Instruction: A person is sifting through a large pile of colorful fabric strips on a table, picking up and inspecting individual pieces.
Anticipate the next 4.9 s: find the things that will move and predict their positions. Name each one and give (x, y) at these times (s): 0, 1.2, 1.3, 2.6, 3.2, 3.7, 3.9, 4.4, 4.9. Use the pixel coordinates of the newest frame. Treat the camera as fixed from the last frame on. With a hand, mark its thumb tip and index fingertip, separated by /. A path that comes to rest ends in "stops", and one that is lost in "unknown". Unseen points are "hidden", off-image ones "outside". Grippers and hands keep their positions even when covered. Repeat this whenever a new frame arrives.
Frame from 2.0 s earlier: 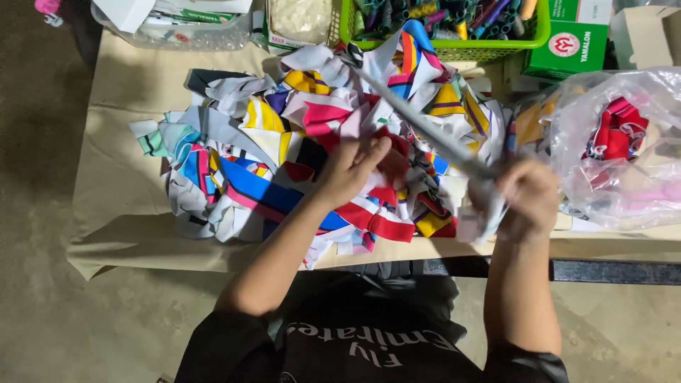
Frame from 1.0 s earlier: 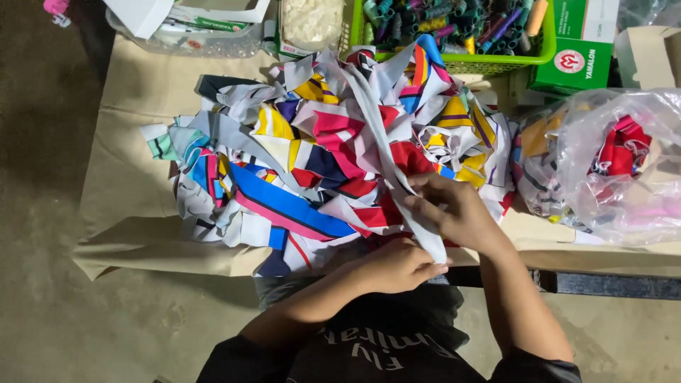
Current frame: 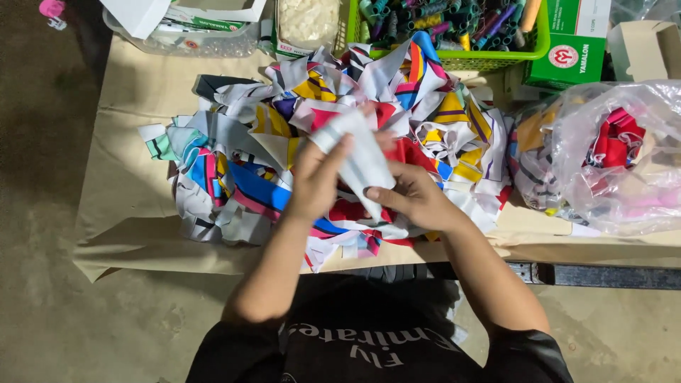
white fabric strip with black stripe: (360, 157) (295, 145) (303, 148) (371, 167) (379, 172) (341, 155) (360, 159) (375, 161) (346, 157)
left hand: (345, 125)/(353, 108) (251, 109)/(241, 92) (310, 142)/(302, 109) (395, 187)/(392, 148) (342, 183)/(359, 162) (269, 165)/(287, 140) (351, 179)/(346, 138) (359, 144)/(354, 146) (289, 128)/(285, 127)
right hand: (372, 196)/(360, 184) (385, 157)/(381, 132) (342, 177)/(335, 147) (397, 140)/(388, 176) (405, 164)/(394, 163) (393, 150)/(392, 151) (384, 152)/(385, 157) (387, 172)/(378, 156) (390, 173)/(378, 163)

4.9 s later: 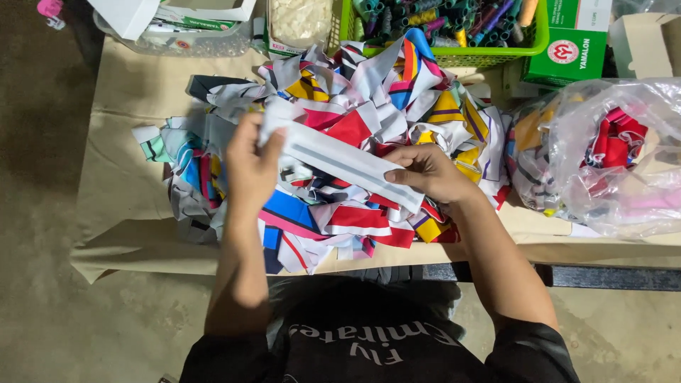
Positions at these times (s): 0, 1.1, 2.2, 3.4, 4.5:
white fabric strip with black stripe: (340, 162) (379, 158) (417, 142) (367, 171) (359, 148)
left hand: (281, 133)/(277, 132) (381, 171)/(379, 161) (355, 182)/(360, 156) (229, 184)/(236, 182) (243, 153)/(239, 146)
right hand: (386, 178)/(373, 167) (396, 166)/(391, 153) (447, 156)/(447, 162) (489, 132)/(492, 137) (489, 130)/(491, 132)

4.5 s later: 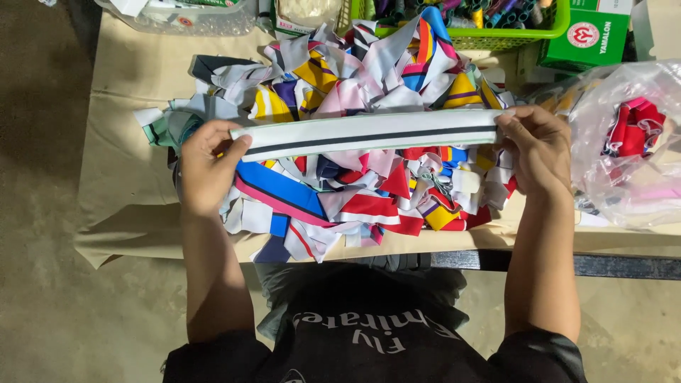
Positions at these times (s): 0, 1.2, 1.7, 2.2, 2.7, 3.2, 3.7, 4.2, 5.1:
white fabric strip with black stripe: (367, 134) (354, 112) (333, 106) (402, 105) (408, 112) (427, 137) (407, 109) (415, 107) (368, 96)
left hand: (248, 138)/(244, 130) (229, 86)/(221, 91) (216, 65)/(211, 66) (427, 111)/(424, 105) (423, 129)/(418, 81) (388, 159)/(400, 145) (363, 124)/(366, 103) (367, 114)/(366, 110) (352, 84)/(349, 84)
right hand: (501, 117)/(504, 119) (491, 116)/(491, 123) (445, 103)/(444, 102) (421, 109)/(421, 106) (425, 110)/(428, 117) (474, 111)/(479, 108) (464, 101)/(464, 98) (467, 89)/(467, 91) (326, 178)/(324, 124)

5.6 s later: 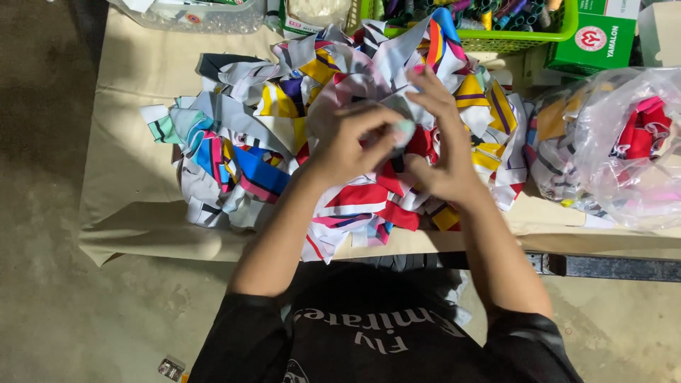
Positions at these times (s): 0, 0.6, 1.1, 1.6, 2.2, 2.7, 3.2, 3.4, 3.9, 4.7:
white fabric strip with black stripe: (396, 126) (411, 114) (412, 128) (398, 127) (394, 130) (400, 129) (679, 122) (647, 107) stops
blue and pink fabric strip: (261, 174) (261, 174) (261, 174) (261, 174) (261, 174) (261, 174) (261, 174) (261, 174) (261, 174) (400, 155)
left hand: (403, 136)/(407, 130) (394, 114)/(397, 107) (404, 131)/(405, 120) (391, 115)/(398, 113) (401, 118)/(392, 117) (403, 121)/(389, 129) (405, 125)/(397, 130) (403, 124)/(394, 130) (396, 132)/(395, 132) outside
right hand: (411, 159)/(408, 96) (420, 127)/(424, 115) (433, 114)/(436, 106) (407, 131)/(407, 114) (403, 138)/(407, 130) (405, 139)/(405, 126) outside/(669, 189) (638, 188)/(656, 176) (413, 197)/(414, 186) (440, 139)/(435, 136)

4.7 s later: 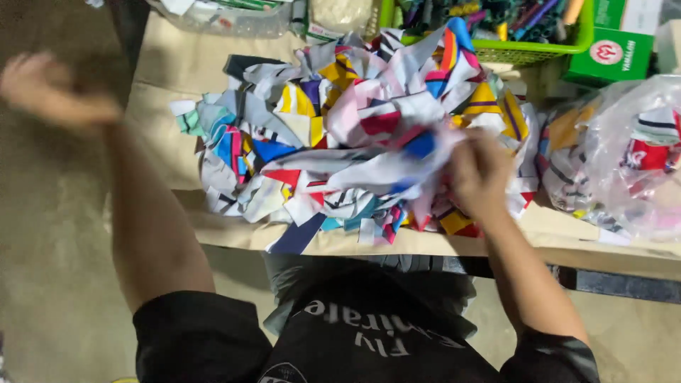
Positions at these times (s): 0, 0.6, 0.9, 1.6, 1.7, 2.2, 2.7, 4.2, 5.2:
blue and pink fabric strip: (410, 154) (342, 175) (342, 175) (342, 175) (342, 175) (342, 175) (364, 130) hidden (438, 130)
pile of colorful fabric strips: (360, 140) (368, 141) (367, 139) (361, 135) (360, 134) (362, 136) (366, 126) (367, 136) (362, 130)
left hand: (48, 74)/(50, 70) (401, 100)/(407, 85) (391, 110)/(398, 98) (374, 193)/(369, 158) (374, 192)/(370, 157) (346, 177)/(323, 154) (355, 151)/(355, 132) (363, 72)/(371, 42) (401, 175)/(407, 164)
right hand: (451, 143)/(447, 140) (423, 127)/(424, 101) (419, 133)/(419, 126) (417, 133)/(449, 76) (433, 114)/(457, 107) (425, 138)/(436, 99) (454, 125)/(457, 110) (396, 183)/(382, 152) (451, 130)/(444, 133)

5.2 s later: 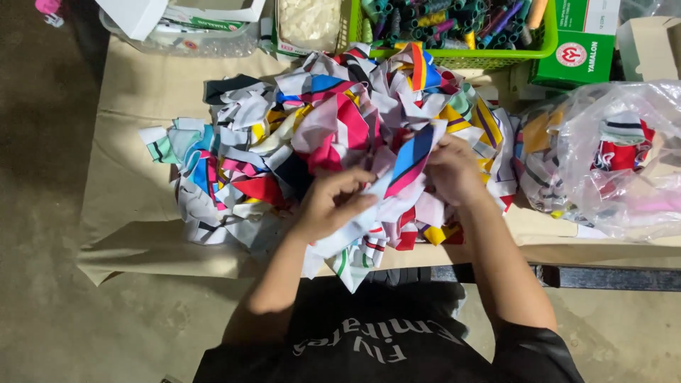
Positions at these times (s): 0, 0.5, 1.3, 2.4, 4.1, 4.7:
blue and pink fabric strip: (406, 165) (427, 193) (399, 177) (424, 196) (287, 208) (366, 175)
left hand: (378, 200)/(384, 187) (357, 194)/(358, 166) (333, 141)/(350, 116) (428, 267)/(409, 264) (45, 165)/(52, 134) (340, 170)/(313, 190)
right hand: (424, 150)/(417, 153) (471, 115)/(460, 110) (441, 225)/(443, 235) (432, 189)/(438, 176) (463, 201)/(452, 205) (419, 192)/(409, 195)

